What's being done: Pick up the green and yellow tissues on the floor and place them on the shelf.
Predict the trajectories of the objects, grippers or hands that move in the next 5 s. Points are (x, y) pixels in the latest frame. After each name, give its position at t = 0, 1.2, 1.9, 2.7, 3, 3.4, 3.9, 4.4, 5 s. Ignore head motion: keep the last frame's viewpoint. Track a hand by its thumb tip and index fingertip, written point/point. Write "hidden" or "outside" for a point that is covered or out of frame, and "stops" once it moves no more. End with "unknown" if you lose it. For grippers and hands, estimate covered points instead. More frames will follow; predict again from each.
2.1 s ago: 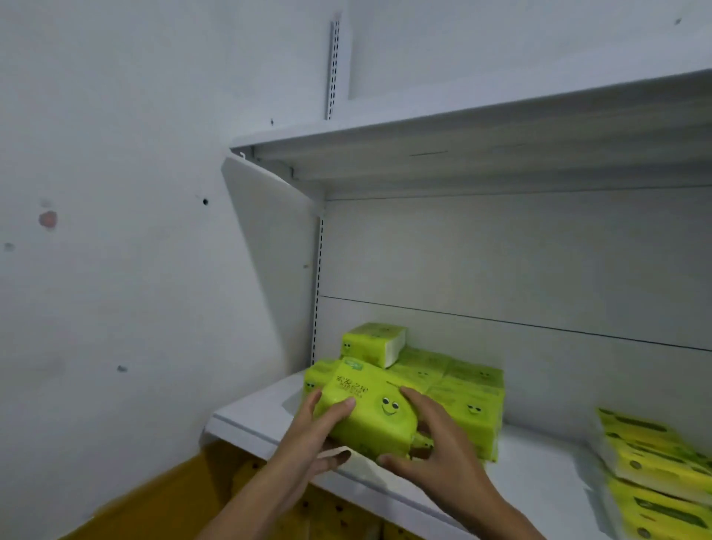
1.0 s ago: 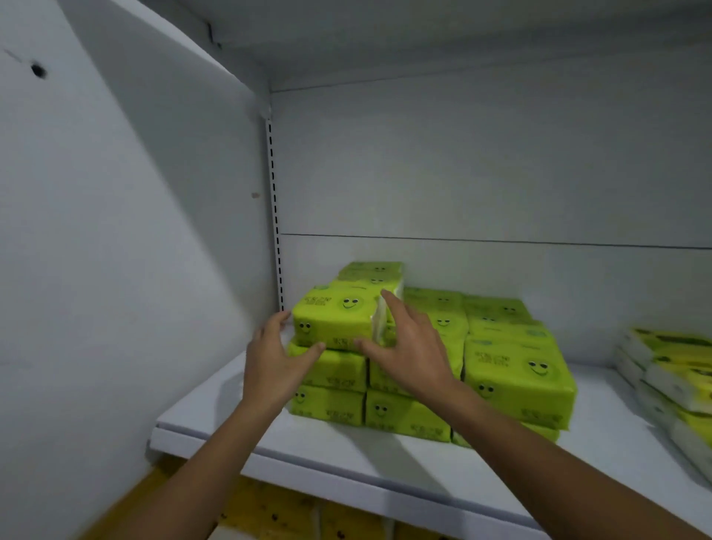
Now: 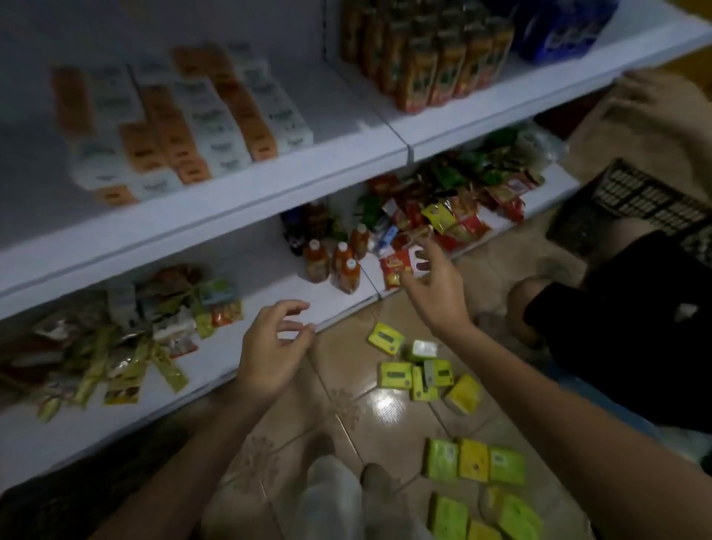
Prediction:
yellow tissue pack with green label: (386, 337) (380, 340) (270, 280) hidden outside outside outside stops
left hand: (312, 325)/(313, 308) (375, 354)/(367, 338) (270, 313)/(232, 292) unknown
right hand: (403, 270)/(417, 239) (381, 356)/(393, 335) (288, 312)/(292, 256) unknown

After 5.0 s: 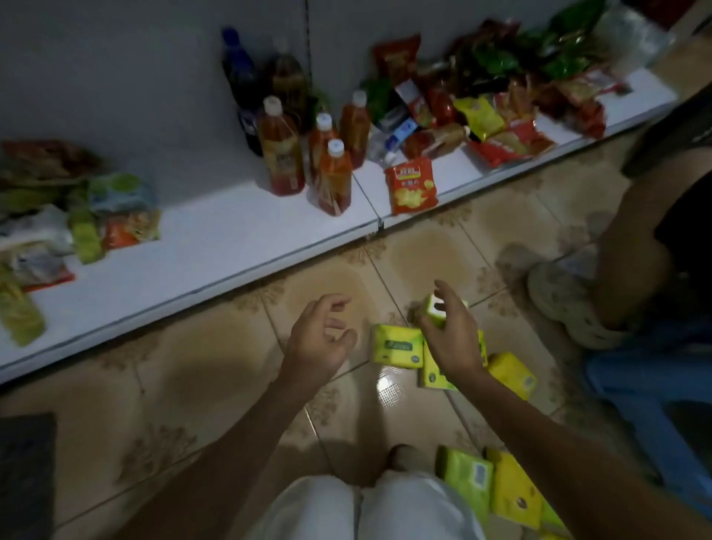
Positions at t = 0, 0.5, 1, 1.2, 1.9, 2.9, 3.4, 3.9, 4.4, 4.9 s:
yellow tissue pack with green label: (397, 346) (388, 347) (345, 291) (339, 194) hidden hidden hidden hidden hidden hidden
left hand: (353, 331)/(353, 300) (379, 371)/(376, 343) (338, 318)/(322, 284) (331, 231)/(290, 176) unknown
right hand: (420, 313)/(436, 281) (391, 362)/(410, 336) (351, 319)/(367, 279) (348, 235)/(378, 165) unknown

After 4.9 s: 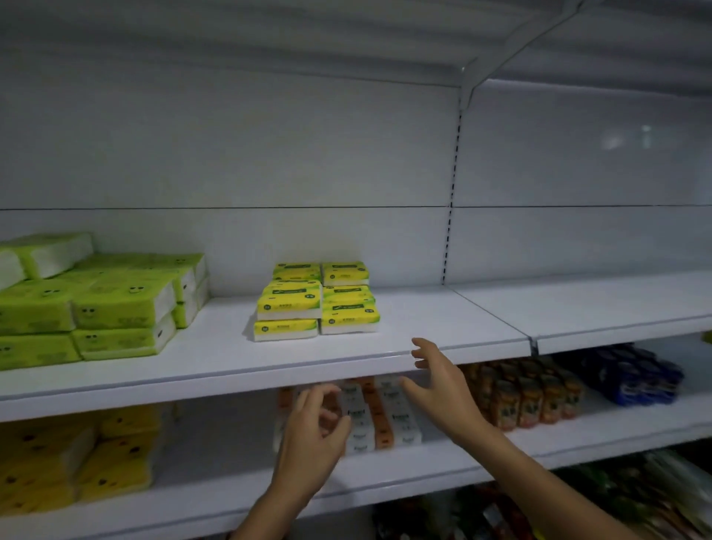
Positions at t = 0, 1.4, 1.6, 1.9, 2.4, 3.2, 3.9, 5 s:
green tissue pack with smiley face: hidden outside outside outside outside outside (78, 314) (110, 245)
left hand: (345, 415)/(346, 394) outside outside outside outside outside outside (47, 327)/(45, 315)
right hand: (397, 374)/(411, 333) outside outside outside outside outside/(272, 481) (79, 358)/(128, 272) (105, 252)/(143, 220)

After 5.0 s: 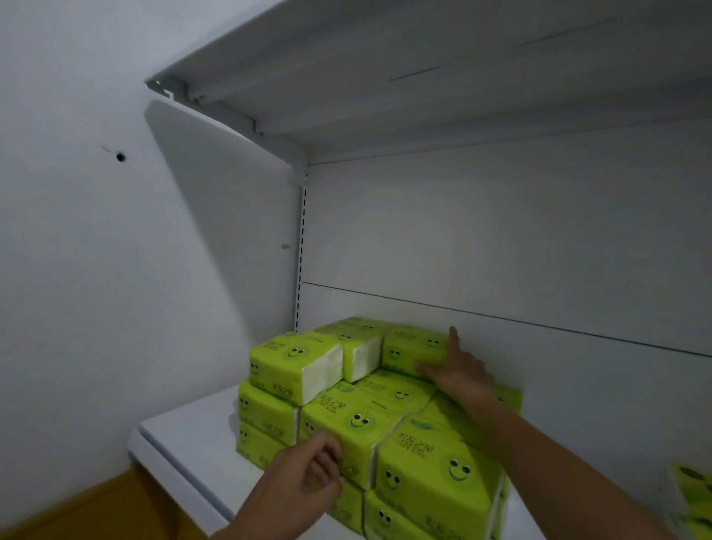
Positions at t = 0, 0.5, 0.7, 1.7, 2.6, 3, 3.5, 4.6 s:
left hand: (343, 486)/(345, 458) (322, 522)/(334, 499) outside unknown
right hand: (411, 361)/(456, 325) (436, 374)/(466, 328) (484, 469)/(517, 392) unknown

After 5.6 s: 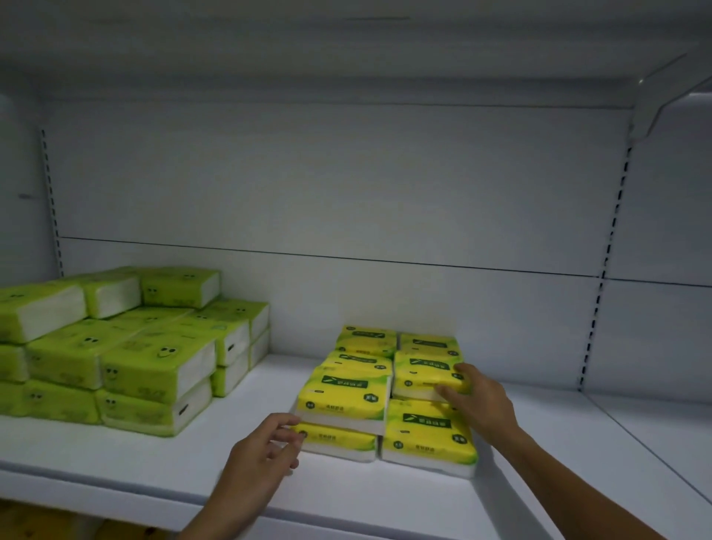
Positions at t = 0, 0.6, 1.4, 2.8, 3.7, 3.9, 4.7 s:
yellow tissue pack with green label: outside outside outside outside outside outside (446, 434)
left hand: (294, 448)/(302, 433) (285, 528)/(300, 499) outside outside outside outside (330, 477)/(330, 446)
right hand: (437, 384)/(454, 365) (446, 415)/(473, 365) outside outside outside outside (451, 458)/(490, 395)

